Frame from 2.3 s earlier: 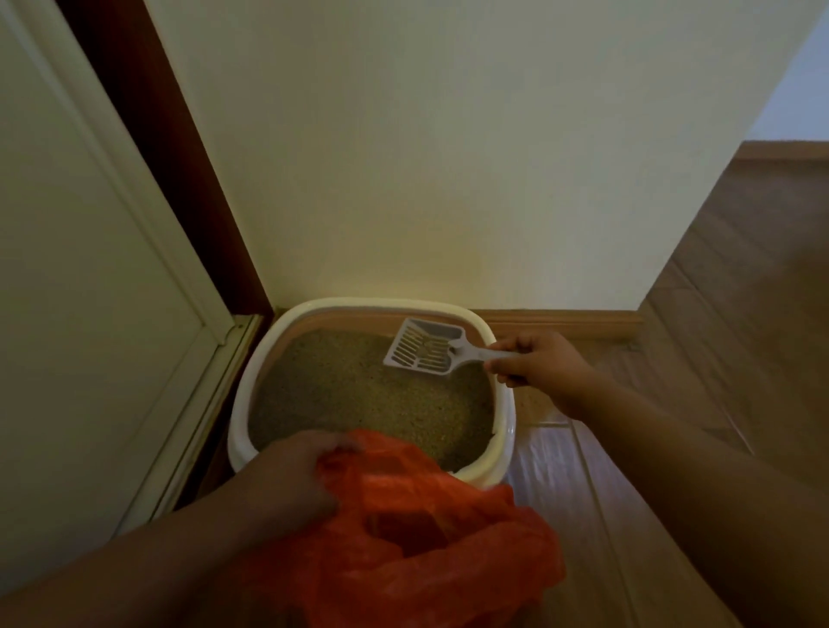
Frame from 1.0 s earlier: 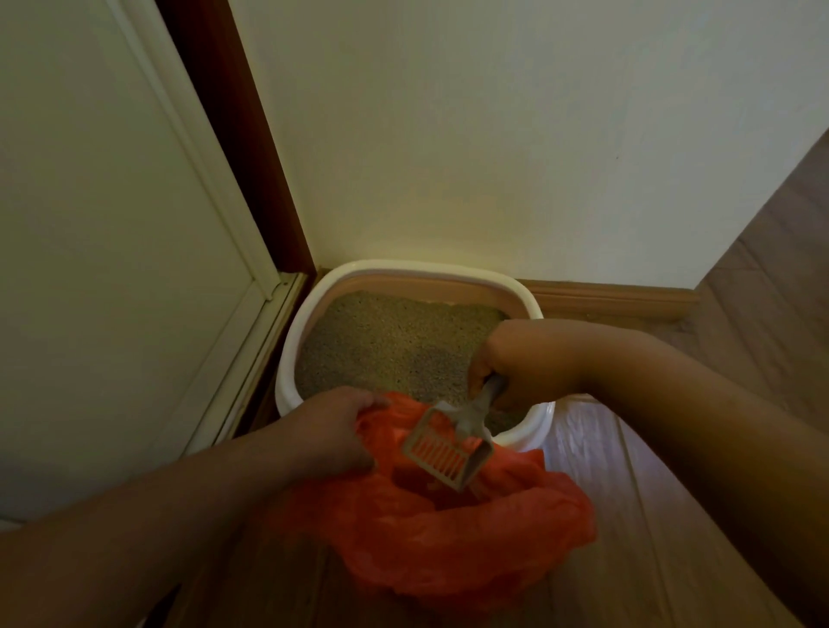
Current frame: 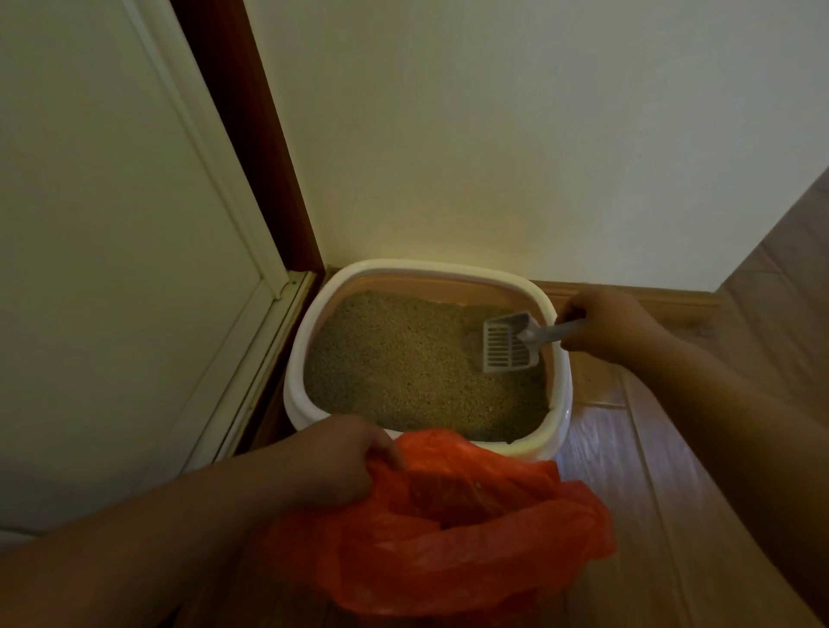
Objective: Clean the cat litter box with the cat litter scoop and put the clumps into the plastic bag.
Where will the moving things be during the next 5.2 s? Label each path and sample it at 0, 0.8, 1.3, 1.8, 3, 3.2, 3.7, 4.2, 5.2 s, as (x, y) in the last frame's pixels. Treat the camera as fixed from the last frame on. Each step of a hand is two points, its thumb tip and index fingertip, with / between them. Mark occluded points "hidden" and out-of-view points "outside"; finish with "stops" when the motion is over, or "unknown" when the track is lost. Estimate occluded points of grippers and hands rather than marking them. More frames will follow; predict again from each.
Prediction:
gray slotted litter scoop: (526, 339) (528, 380) (494, 385) (435, 379) (420, 339) (425, 349) (432, 358) (453, 375) (456, 405)
red plastic bag: (440, 528) (439, 527) (439, 526) (429, 513) (434, 510) (437, 513) stops
left hand: (361, 472)/(411, 458) (353, 472)/(402, 475) (349, 476)/(399, 478) (338, 469)/(387, 468) (341, 476)/(386, 474) (343, 477)/(388, 475) (351, 480)/(398, 474) (350, 482)/(399, 479) (338, 481)/(386, 479)
right hand: (555, 339)/(559, 330) (552, 366)/(549, 354) (523, 384)/(524, 372) (459, 382)/(458, 374) (458, 367)/(453, 350) (464, 366)/(460, 347) (479, 374)/(471, 356) (498, 378)/(487, 364) (497, 396)/(485, 386)

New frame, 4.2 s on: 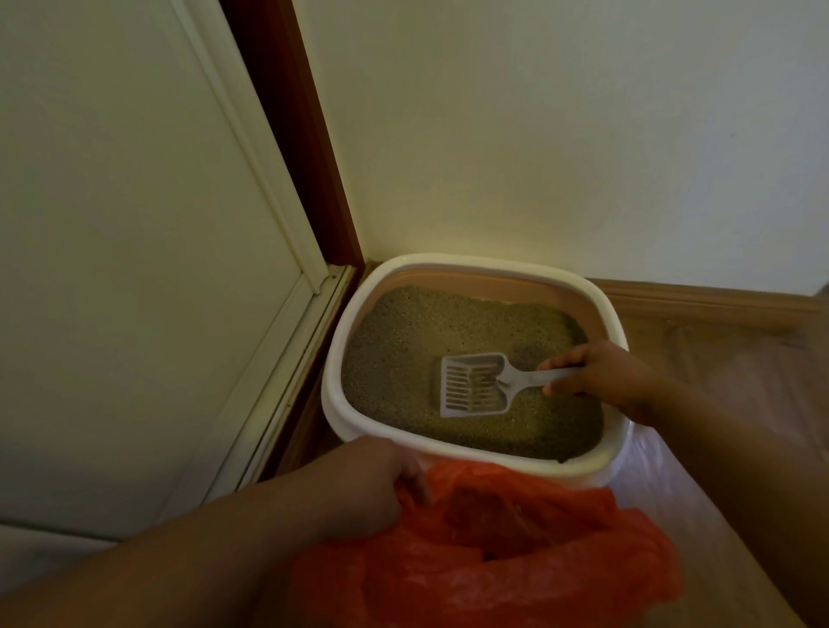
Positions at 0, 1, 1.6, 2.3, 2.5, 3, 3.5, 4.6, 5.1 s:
gray slotted litter scoop: (499, 382) (500, 414) (459, 417) (403, 394) (405, 392) (483, 335) (513, 343) (533, 341) (544, 329)
red plastic bag: (486, 546) (481, 545) (474, 541) (433, 536) (428, 539) (479, 542) (492, 552) (495, 546) (488, 553)
left hand: (387, 497)/(440, 497) (375, 494)/(425, 495) (370, 494)/(420, 496) (336, 502)/(387, 500) (328, 510)/(380, 505) (383, 488)/(437, 476) (396, 486)/(455, 475) (425, 485)/(449, 417) (415, 488)/(448, 435)
right hand: (550, 389)/(537, 372) (548, 407)/(533, 395) (502, 427)/(491, 417) (434, 407)/(429, 393) (435, 409)/(431, 393) (528, 361)/(523, 343) (565, 371)/(557, 351) (594, 366)/(584, 342) (609, 355)/(597, 329)

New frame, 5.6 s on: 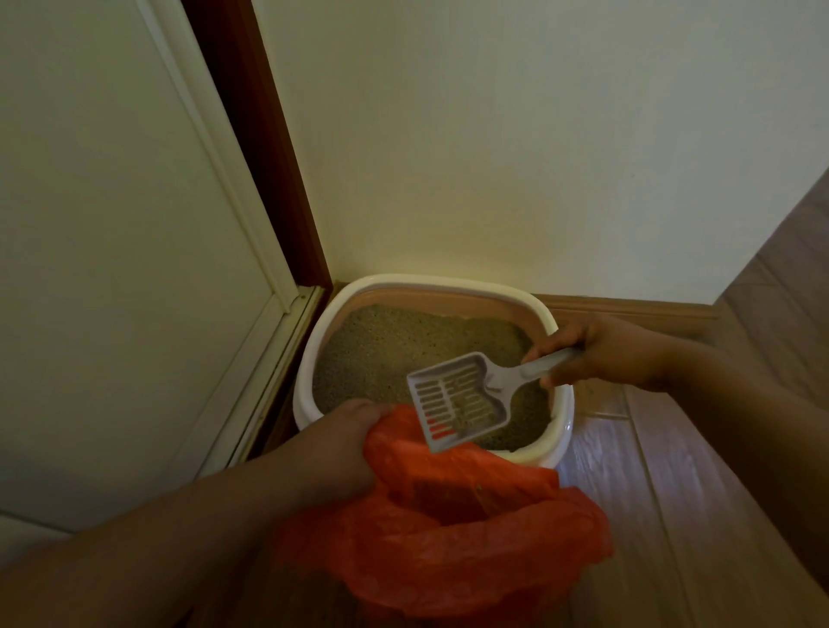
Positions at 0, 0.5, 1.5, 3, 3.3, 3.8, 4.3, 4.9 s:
gray slotted litter scoop: (484, 388) (478, 437) (489, 443) (540, 384) (539, 385) (494, 394) (467, 382) (495, 337)
left hand: (383, 472)/(400, 394) (395, 497)/(397, 385) (390, 495)/(397, 384) (370, 495)/(405, 452) (371, 495)/(405, 453) (375, 498)/(409, 456) (370, 498)/(404, 456) (383, 493)/(408, 427)
right hand: (547, 382)/(525, 362) (523, 405)/(493, 393) (526, 403)/(497, 394) (548, 371)/(558, 351) (553, 381)/(558, 368) (520, 395)/(517, 386) (502, 392)/(496, 383) (543, 358)/(534, 341)

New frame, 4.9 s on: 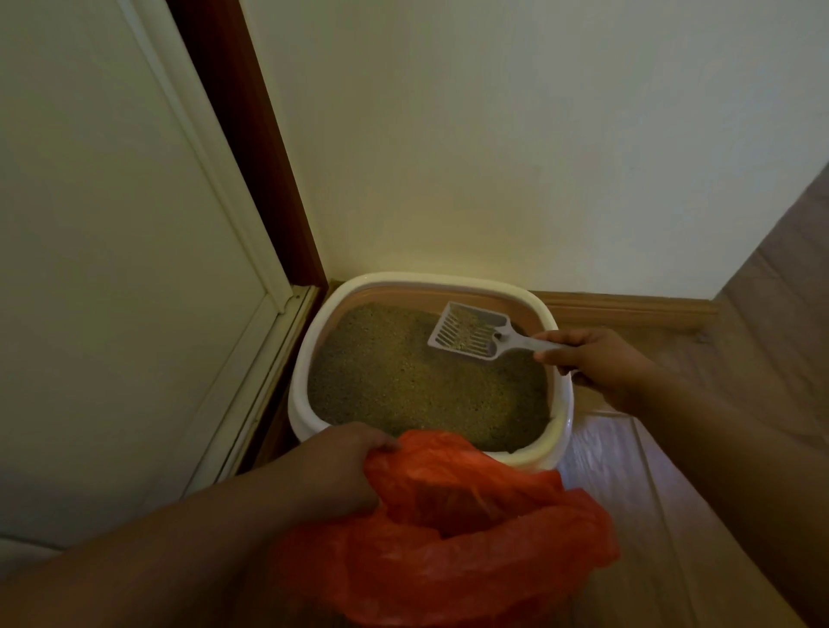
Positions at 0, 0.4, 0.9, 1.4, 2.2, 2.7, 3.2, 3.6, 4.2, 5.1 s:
gray slotted litter scoop: (492, 337) (497, 345) (482, 361) (468, 453) (483, 436) (476, 421) (503, 377) (507, 398) (507, 407) hidden
red plastic bag: (447, 531) (448, 528) (442, 524) (443, 531) (442, 528) (440, 523) (444, 519) (444, 520) (445, 523) (432, 512)
left hand: (379, 499)/(405, 431) (383, 499)/(407, 418) (380, 485)/(393, 387) (370, 486)/(387, 382) (374, 485)/(386, 382) (368, 485)/(381, 383) (380, 488)/(390, 386) (378, 487)/(392, 388) (384, 488)/(398, 389) (363, 456)/(374, 412)
right hand: (542, 358)/(532, 341) (552, 362)/(540, 344) (540, 371)/(524, 349) (518, 419)/(485, 409) (533, 401)/(502, 389) (526, 395)/(497, 380) (539, 381)/(537, 371) (538, 400)/(542, 388) (520, 409)/(525, 401) (483, 380)/(489, 375)

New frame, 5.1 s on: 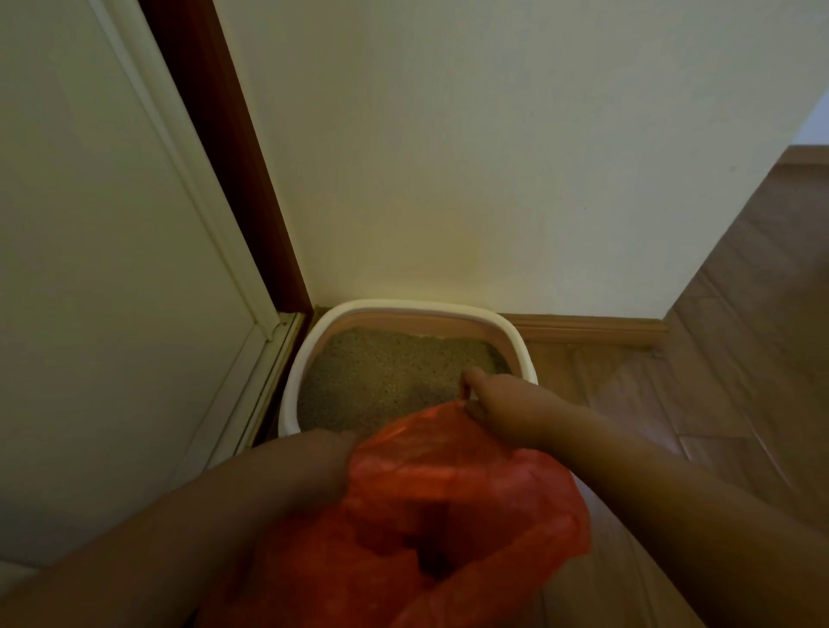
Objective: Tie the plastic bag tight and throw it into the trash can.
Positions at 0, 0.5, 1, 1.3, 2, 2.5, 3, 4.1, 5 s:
red plastic bag: (417, 524) (441, 494) (451, 488) (458, 486) (477, 474) (461, 486) (430, 478) (434, 446) (444, 428)
left hand: (354, 476)/(362, 435) (377, 421)/(400, 395) (397, 454)/(410, 385) (387, 380)/(405, 366) (412, 364)/(423, 321) (516, 350)/(503, 380) (441, 343)/(451, 357) (464, 314)/(459, 321) (490, 333)/(482, 338)
right hand: (460, 403)/(465, 398) (526, 427)/(502, 408) (500, 464)/(507, 399) (553, 445)/(557, 436) (538, 410)/(505, 370) (510, 323)/(508, 299) (463, 415)/(438, 312) (475, 293)/(480, 295) (494, 263)/(458, 233)

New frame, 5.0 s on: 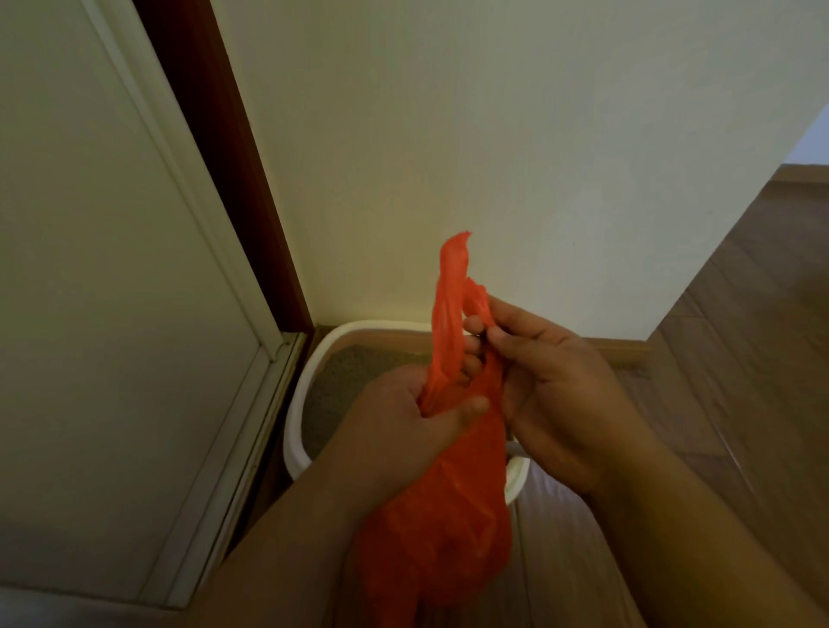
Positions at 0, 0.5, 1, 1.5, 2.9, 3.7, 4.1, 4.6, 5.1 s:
red plastic bag: (443, 479) (420, 467) (450, 482) (460, 473) (437, 466) (433, 452) (424, 445) (429, 455) (444, 445)
left hand: (484, 396)/(477, 396) (413, 322)/(418, 368) (389, 348)/(432, 337) (379, 321)/(410, 349) (456, 361)/(465, 356) (437, 333)/(423, 337) (435, 336)/(429, 339) (435, 334)/(439, 357) (445, 338)/(455, 337)
right hand: (487, 332)/(456, 302) (431, 461)/(418, 386) (518, 315)/(512, 330) (518, 325)/(488, 337) (470, 334)/(431, 355) (444, 376)/(439, 340) (456, 360)/(455, 357) (455, 393)/(437, 358) (496, 306)/(445, 331)

